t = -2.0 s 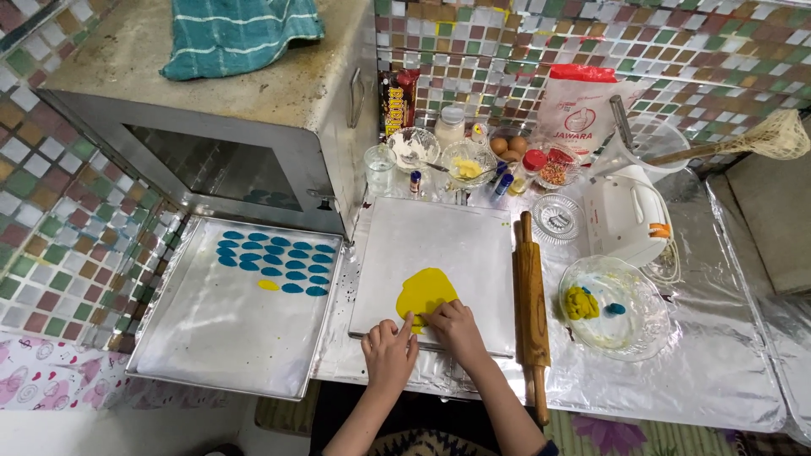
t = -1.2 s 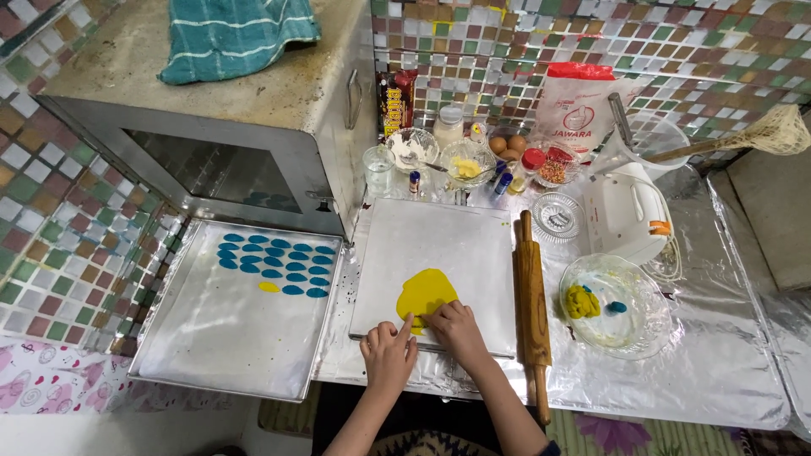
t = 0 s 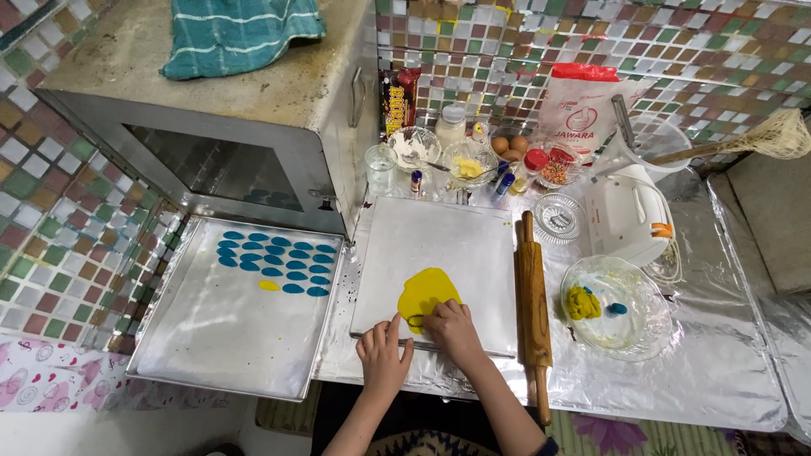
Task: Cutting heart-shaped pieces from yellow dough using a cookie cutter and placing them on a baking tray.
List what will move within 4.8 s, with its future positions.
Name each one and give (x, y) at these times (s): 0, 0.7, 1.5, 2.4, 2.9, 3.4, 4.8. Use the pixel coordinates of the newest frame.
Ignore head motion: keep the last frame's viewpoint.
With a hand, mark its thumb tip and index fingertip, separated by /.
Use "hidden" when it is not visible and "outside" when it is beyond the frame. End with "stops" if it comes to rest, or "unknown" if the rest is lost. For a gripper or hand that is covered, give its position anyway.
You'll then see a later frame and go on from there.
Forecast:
small metal cookie cutter: (418, 320) (417, 320) (486, 306) stops
left hand: (411, 340)/(398, 314) (410, 341)/(401, 316) (421, 334)/(407, 331) (405, 333)/(399, 326) (405, 320)/(407, 317) (404, 314)/(404, 308) (420, 334)/(413, 317)
right hand: (425, 326)/(423, 320) (426, 327)/(424, 320) (485, 313)/(490, 303) (415, 325)/(419, 320) (420, 317)/(418, 311) (435, 320)/(432, 314) (443, 324)/(439, 313)

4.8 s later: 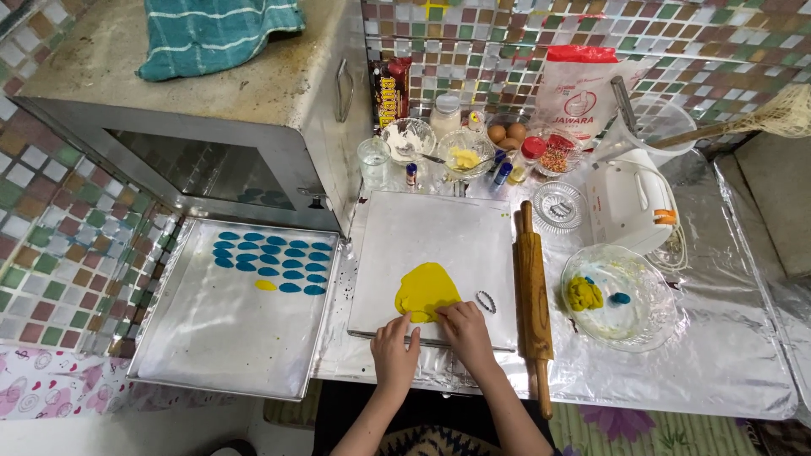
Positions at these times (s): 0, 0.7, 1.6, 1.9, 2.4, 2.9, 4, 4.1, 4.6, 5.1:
leaf-shaped yellow dough piece: (417, 317) (419, 317) (422, 314) (419, 320) (410, 328) (390, 336) (240, 278) stops
left hand: (417, 330)/(410, 313) (411, 320)/(401, 300) (413, 314)/(401, 302) (416, 324)/(414, 321) (403, 330)/(405, 326) (385, 340)/(382, 334) (237, 282)/(234, 280) (240, 280)/(236, 278) (234, 289)/(231, 280) (270, 315)/(266, 300)
right hand: (440, 319)/(436, 309) (442, 319)/(440, 309) (432, 321)/(431, 317) (431, 327)/(427, 320) (423, 335)/(417, 328) (407, 342)/(400, 335) (433, 340)/(424, 335) (432, 340)/(425, 336) (434, 339)/(426, 337) (465, 324)/(459, 317)

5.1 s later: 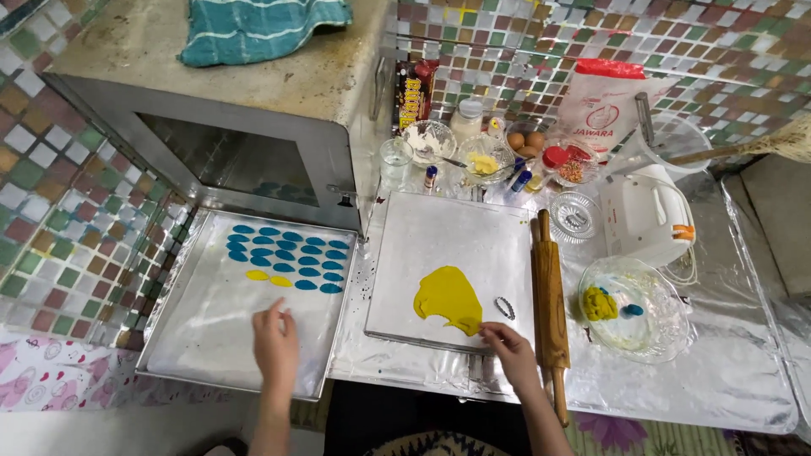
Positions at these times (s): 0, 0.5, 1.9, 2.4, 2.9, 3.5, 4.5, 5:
small metal cookie cutter: (504, 308) (505, 307) (464, 322) stops
left hand: (288, 315)/(283, 300) (412, 356)/(413, 344) (466, 347)/(461, 333) (459, 339)/(458, 326) (454, 331)/(458, 316) (453, 336)/(459, 320) (460, 336)/(461, 316) (460, 336)/(462, 315)
right hand: (485, 333)/(478, 325) (507, 318)/(508, 308) (476, 334)/(478, 324) (473, 335)/(474, 326) (472, 335)/(474, 328) (475, 336)/(473, 329) (472, 335)/(470, 322) (472, 331)/(471, 322)

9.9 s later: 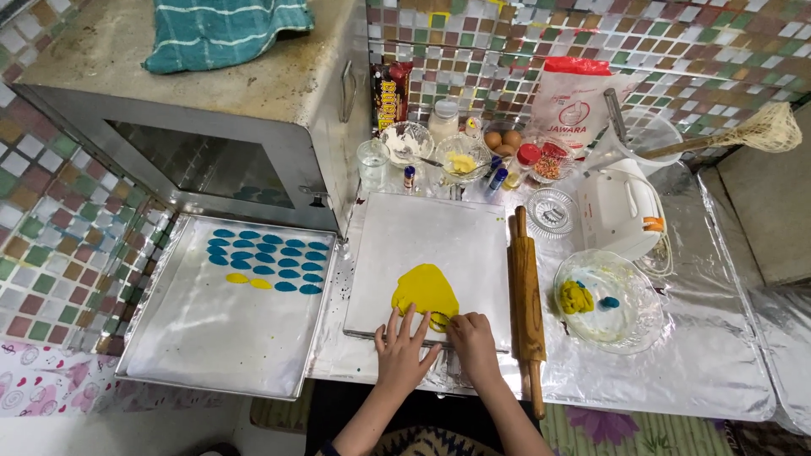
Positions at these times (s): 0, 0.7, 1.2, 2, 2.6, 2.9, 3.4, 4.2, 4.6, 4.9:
small metal cookie cutter: (438, 319) (441, 312) (484, 300) stops
leaf-shaped yellow dough piece: hidden hidden (440, 318) (438, 317) (438, 320) (437, 322) (437, 324) (452, 331) (445, 338) (438, 337)
left hand: (439, 345)/(429, 312) (436, 336)/(434, 329) (438, 329)/(435, 329) (407, 319)/(404, 318) (432, 328)/(439, 331) (433, 315)/(436, 314) (435, 326)/(436, 324) (441, 338)/(446, 336) (439, 330)/(442, 330) (436, 339)/(434, 335)
right hand: (449, 327)/(453, 317) (454, 320)/(453, 314) (494, 311)/(493, 306) (439, 326)/(444, 315) (441, 320)/(442, 313) (437, 322)/(438, 312) (445, 320)/(442, 317) (460, 329)/(458, 320) (452, 334)/(449, 326) (438, 347)/(437, 330)

